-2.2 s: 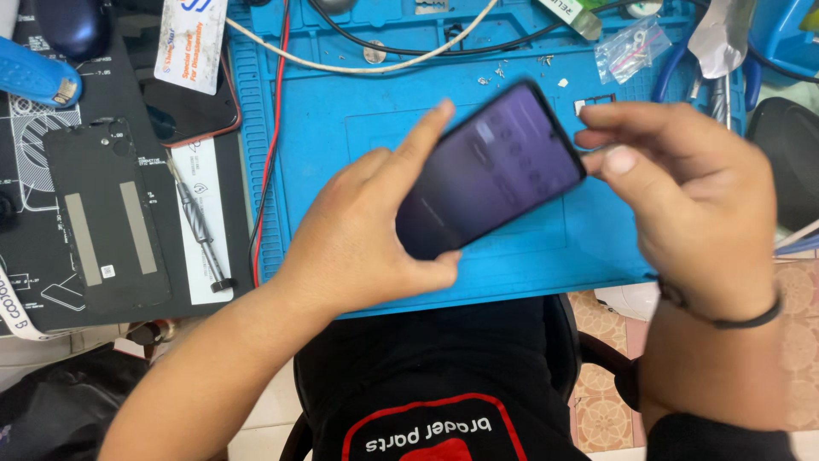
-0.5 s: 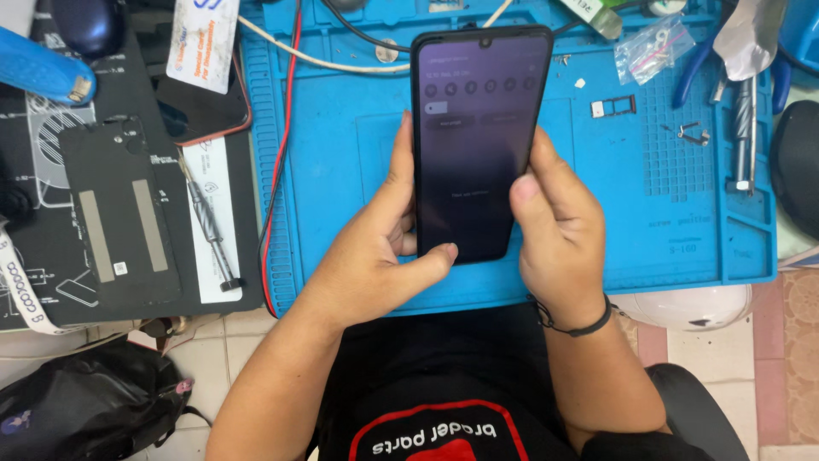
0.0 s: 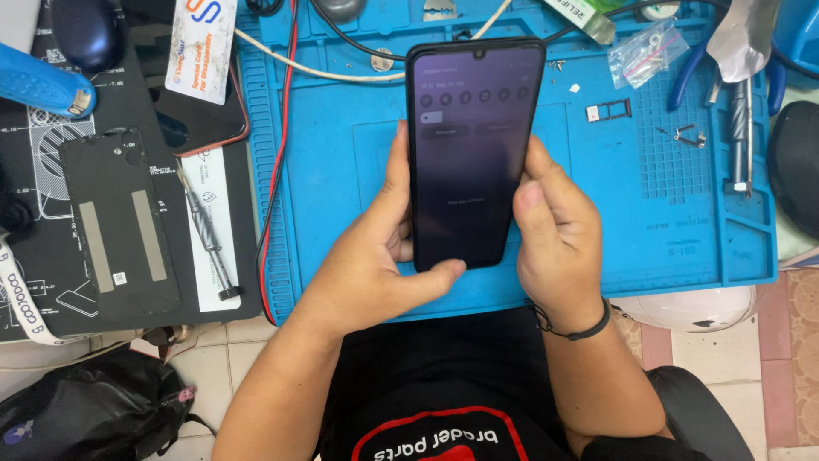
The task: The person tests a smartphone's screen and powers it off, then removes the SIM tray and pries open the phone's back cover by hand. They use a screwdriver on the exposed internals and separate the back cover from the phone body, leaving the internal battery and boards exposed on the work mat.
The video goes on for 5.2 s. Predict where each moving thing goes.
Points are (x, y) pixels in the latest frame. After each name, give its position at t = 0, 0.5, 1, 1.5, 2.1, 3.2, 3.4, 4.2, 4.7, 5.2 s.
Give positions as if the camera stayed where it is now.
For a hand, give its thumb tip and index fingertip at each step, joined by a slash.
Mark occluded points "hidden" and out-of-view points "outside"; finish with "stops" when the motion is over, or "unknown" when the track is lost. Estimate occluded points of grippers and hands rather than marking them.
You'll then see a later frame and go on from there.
black smartphone with exposed back: (471, 151) (470, 153) (468, 159) (469, 161) (457, 159) (455, 167) (458, 174) (426, 192) (425, 198) (407, 189)
left hand: (456, 269)/(397, 123) (461, 272)/(396, 123) (462, 278)/(397, 124) (436, 286)/(405, 125) (436, 281)/(400, 121) (440, 275)/(398, 133) (443, 262)/(402, 137) (354, 204)/(410, 140) (340, 205)/(409, 145) (322, 194)/(393, 138)
right hand: (522, 184)/(513, 123) (530, 201)/(510, 134) (528, 205)/(512, 133) (529, 205)/(509, 138) (481, 266)/(505, 129) (464, 232)/(495, 133) (496, 205)/(503, 146) (435, 260)/(484, 147) (433, 278)/(480, 158) (447, 268)/(471, 172)

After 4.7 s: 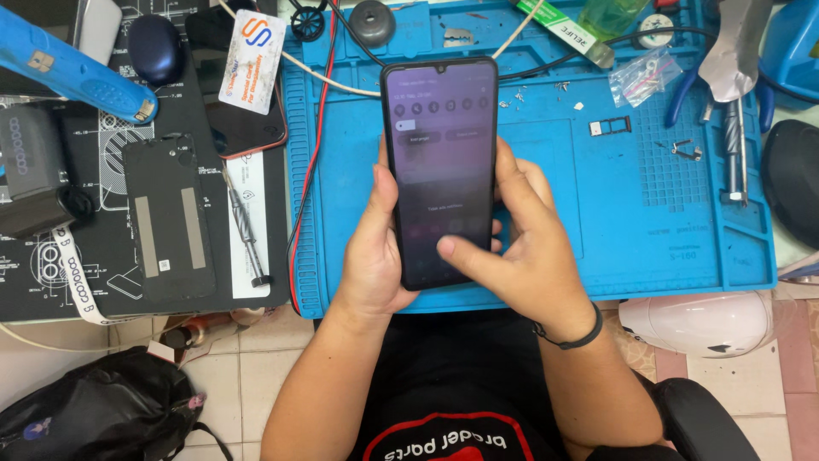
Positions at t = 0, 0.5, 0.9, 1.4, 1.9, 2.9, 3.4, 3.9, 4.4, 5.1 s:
black smartphone with exposed back: (443, 170) (428, 163) (419, 156) (433, 145) (428, 153) (417, 150) (408, 148) stops
left hand: (374, 168)/(431, 126) (359, 160)/(418, 121) (381, 163)/(388, 113) (392, 160)/(408, 117) (393, 168)/(406, 125) (331, 156)/(389, 112) (308, 174)/(377, 116) (299, 189)/(372, 121) (301, 184)/(375, 121) (310, 185)/(374, 124)
right hand: (447, 244)/(491, 139) (460, 236)/(483, 152) (457, 253)/(471, 177) (471, 238)/(484, 173) (468, 242)/(481, 175) (447, 259)/(469, 172) (444, 259)/(465, 169) (423, 265)/(460, 168) (451, 257)/(464, 175) (429, 269)/(461, 167)

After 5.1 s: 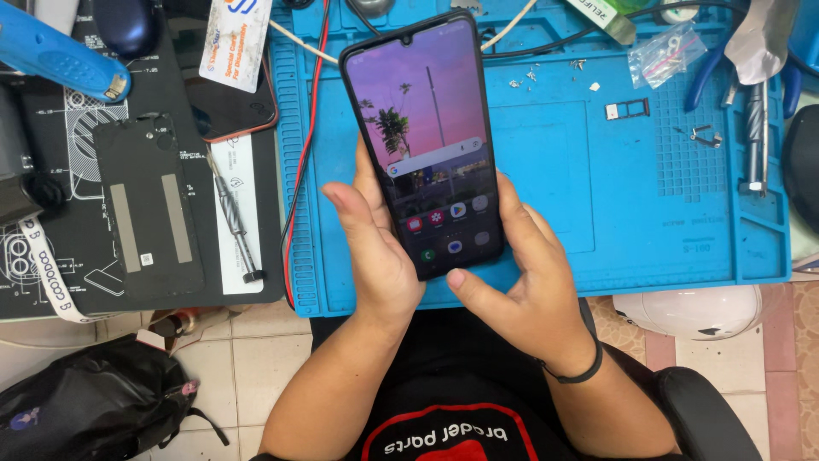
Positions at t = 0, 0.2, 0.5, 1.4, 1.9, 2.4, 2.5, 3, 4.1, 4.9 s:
left hand: (321, 188)/(388, 114) (312, 191)/(389, 114) (299, 201)/(388, 119) (306, 203)/(387, 122) (306, 197)/(392, 121) (308, 196)/(393, 123) (307, 197)/(393, 123) (304, 196)/(391, 120) (303, 197)/(392, 123) (309, 188)/(389, 119)
right hand: (450, 277)/(489, 165) (455, 278)/(490, 166) (442, 275)/(486, 164) (460, 268)/(487, 170) (465, 270)/(486, 171) (451, 268)/(483, 169) (443, 269)/(483, 168) (459, 261)/(484, 168) (436, 260)/(478, 173) (452, 254)/(474, 173)

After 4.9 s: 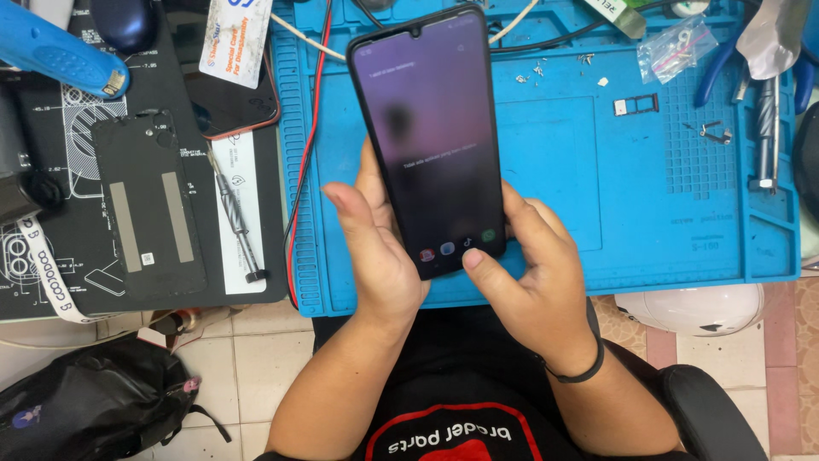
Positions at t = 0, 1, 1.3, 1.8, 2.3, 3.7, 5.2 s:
black smartphone with exposed back: (431, 141) (434, 140) (435, 143) (437, 143) (427, 142) (423, 143) (548, 148)
left hand: (322, 189)/(402, 116) (317, 190)/(409, 125) (319, 195)/(408, 127) (330, 193)/(407, 120) (328, 183)/(396, 112) (322, 189)/(391, 120) (523, 326)/(500, 235)
right hand: (466, 255)/(490, 173) (467, 261)/(486, 183) (468, 270)/(489, 176) (480, 252)/(506, 160) (424, 272)/(504, 170) (405, 319)/(428, 232) (610, 257)/(507, 174)

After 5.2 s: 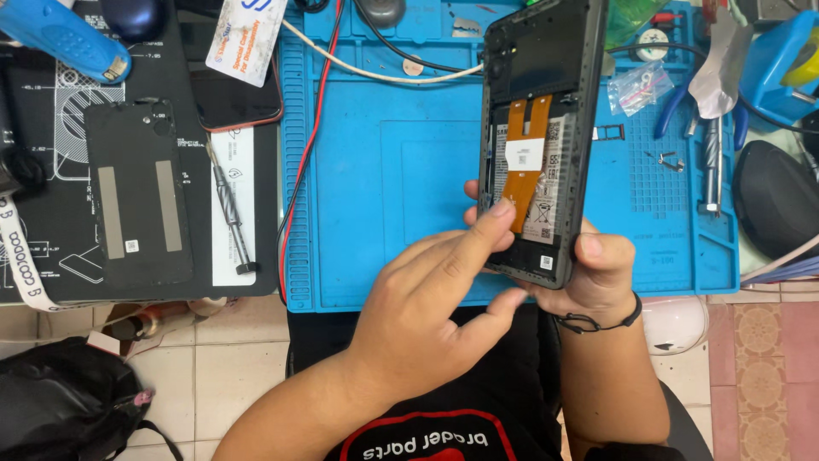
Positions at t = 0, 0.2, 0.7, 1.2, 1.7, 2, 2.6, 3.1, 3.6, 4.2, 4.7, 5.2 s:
black smartphone with exposed back: (540, 141) (525, 140) (516, 140) (507, 136) (475, 156) (475, 161) (472, 155) (462, 148) (466, 152) (467, 159) (465, 160) (463, 170)
left hand: (514, 297)/(502, 206) (502, 290)/(515, 216) (484, 285)/(490, 216) (467, 276)/(472, 222) (509, 301)/(494, 235) (507, 298)/(503, 246) (441, 203)/(415, 83) (429, 186)/(400, 76) (399, 170)/(383, 122) (382, 182)/(380, 160) (373, 194)/(374, 153) (368, 202)/(382, 168)
right hand: (589, 238)/(499, 170) (556, 239)/(489, 188) (507, 245)/(479, 190) (487, 247)/(476, 192) (524, 252)/(476, 214) (539, 254)/(481, 229) (486, 286)/(486, 165) (474, 273)/(505, 142) (486, 255)/(525, 133) (507, 250)/(524, 128) (509, 249)/(522, 129) (517, 249)/(517, 132)

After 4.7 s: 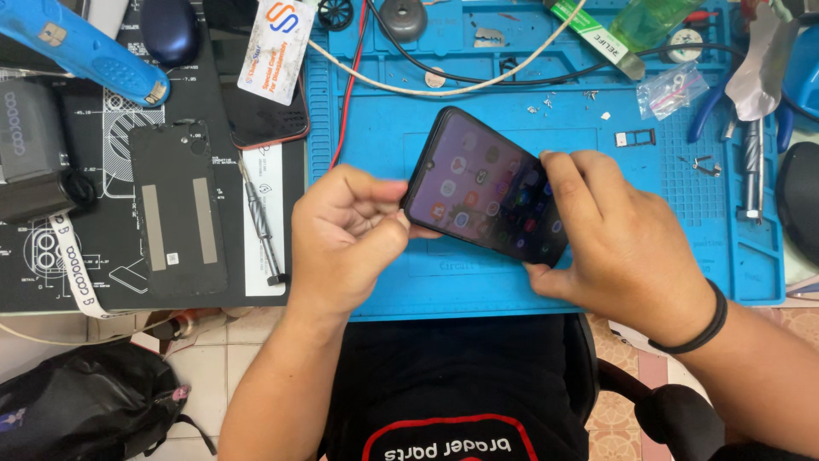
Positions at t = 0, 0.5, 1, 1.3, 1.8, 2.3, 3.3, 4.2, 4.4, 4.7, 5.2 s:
black smartphone with exposed back: (491, 187) (489, 196) (486, 196) (487, 191) (490, 203) (529, 198) (389, 183) (384, 190) (384, 187) (393, 187) (397, 190)
gray spiral-grip screwdriver: (752, 155) (752, 155) (752, 155) (752, 155) (752, 155) (752, 155) (736, 138) (776, 167) outside (817, 167) (485, 175)
left hand: (401, 222)/(401, 183) (395, 229)/(409, 195) (399, 215)/(406, 158) (512, 282)/(438, 150) (521, 265)/(426, 140) (503, 247)/(449, 153) (367, 173)/(398, 144) (360, 178)/(393, 148) (358, 176)/(393, 148) (366, 183)/(403, 149) (380, 208)/(413, 156)
right hand: (536, 271)/(548, 155) (543, 270)/(543, 158) (529, 304)/(512, 186) (522, 312)/(490, 204) (534, 302)/(490, 215) (627, 273)/(544, 197) (734, 155)/(760, 149) (794, 169)/(803, 157) outside (814, 209)/outside (492, 179)/(493, 152)

